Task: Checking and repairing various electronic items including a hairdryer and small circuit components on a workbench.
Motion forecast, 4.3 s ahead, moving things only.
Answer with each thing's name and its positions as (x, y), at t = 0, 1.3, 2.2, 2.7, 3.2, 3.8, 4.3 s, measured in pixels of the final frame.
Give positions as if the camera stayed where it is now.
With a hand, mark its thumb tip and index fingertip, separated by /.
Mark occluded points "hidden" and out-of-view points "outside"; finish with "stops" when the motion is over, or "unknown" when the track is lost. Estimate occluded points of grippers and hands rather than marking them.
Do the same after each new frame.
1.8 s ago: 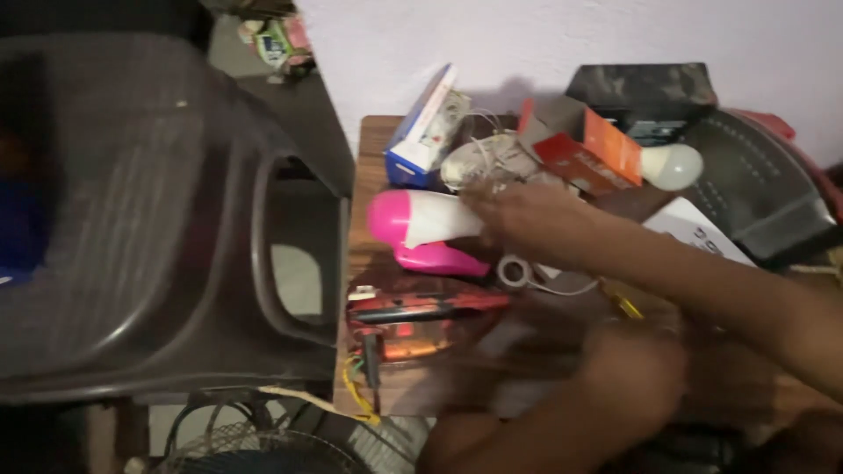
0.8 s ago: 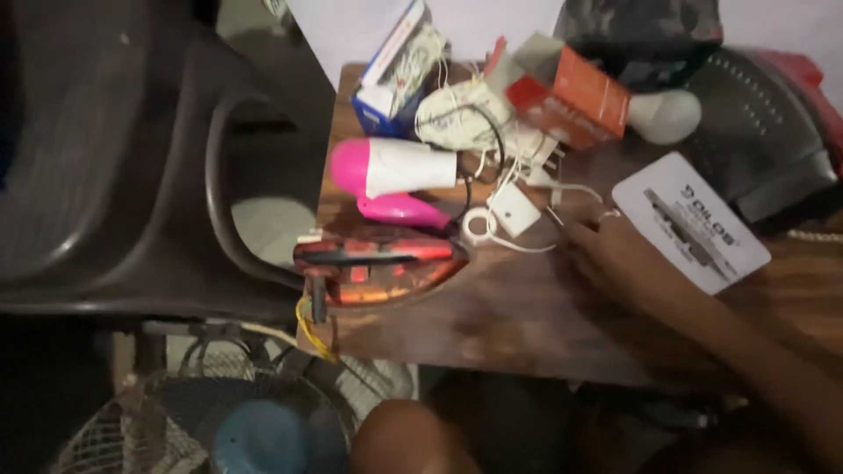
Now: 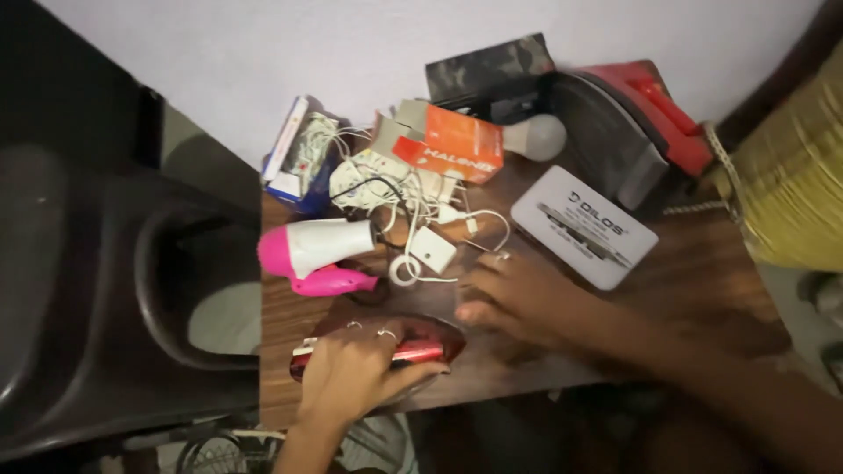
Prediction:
small red-orange iron with black handle and yellow cord: (382, 349) (462, 326) (467, 330) (450, 327) (440, 305) (446, 321) (463, 321)
left hand: (440, 370)/(415, 334) (422, 286)/(417, 298) (409, 367)/(391, 315) (392, 379)/(385, 370) (408, 355)/(392, 355) (356, 338)/(374, 324) (362, 342)/(384, 334)
right hand: (465, 317)/(460, 288) (499, 262)/(508, 284) (496, 272)/(508, 278) (518, 341)/(501, 293) (501, 323)/(471, 260) (491, 353)/(465, 321) (521, 345)/(498, 330)

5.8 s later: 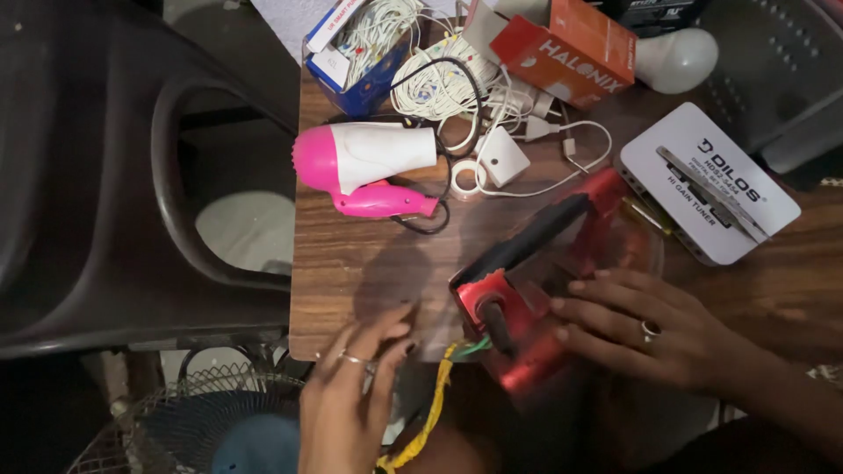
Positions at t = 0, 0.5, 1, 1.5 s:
small red-orange iron with black handle and yellow cord: (553, 290) (552, 285) (523, 260) (502, 274)
left hand: (402, 353)/(404, 315) (470, 366)/(469, 346) (402, 317)/(416, 288) (400, 317)/(395, 282)
right hand: (593, 345)/(563, 324) (593, 354)/(552, 324) (562, 316)/(516, 285) (532, 338)/(497, 285)

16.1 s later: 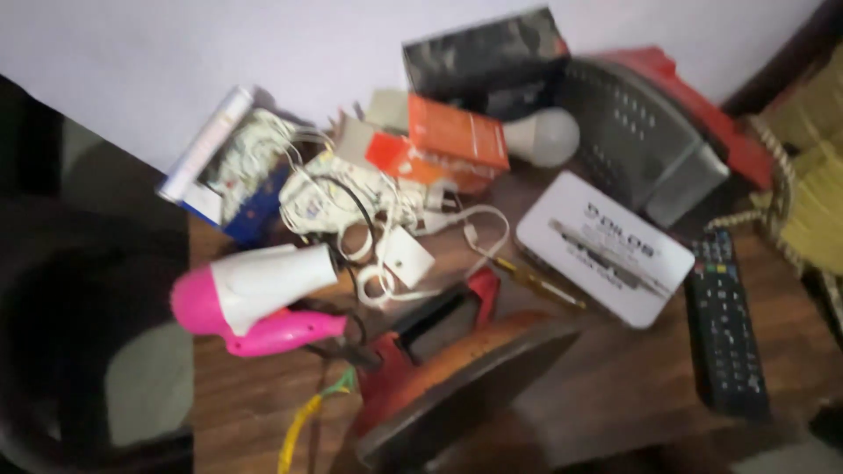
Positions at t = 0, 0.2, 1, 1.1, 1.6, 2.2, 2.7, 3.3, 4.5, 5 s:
white LED bulb: (543, 137) (543, 137) (543, 137) (543, 137) (556, 155) (472, 321) (473, 321) (474, 305) hidden hidden
right hand: (731, 440)/(681, 377) (792, 406)/(742, 348) (704, 376)/(669, 303) (613, 306)/(595, 238) (569, 180)/(587, 117) (497, 460)/(449, 339) (492, 421)/(469, 292) (466, 377)/(504, 283) unknown

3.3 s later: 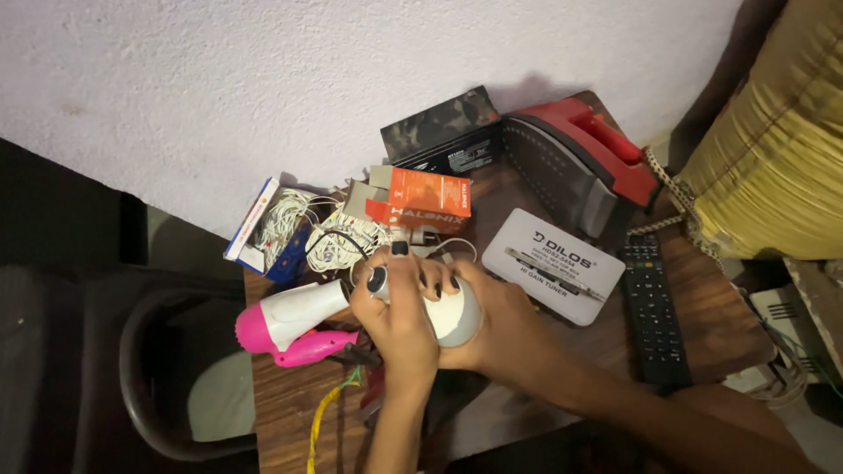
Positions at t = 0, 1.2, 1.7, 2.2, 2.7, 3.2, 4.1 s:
white LED bulb: (441, 311) hidden hidden (405, 399) (468, 262) (484, 216) (441, 251)

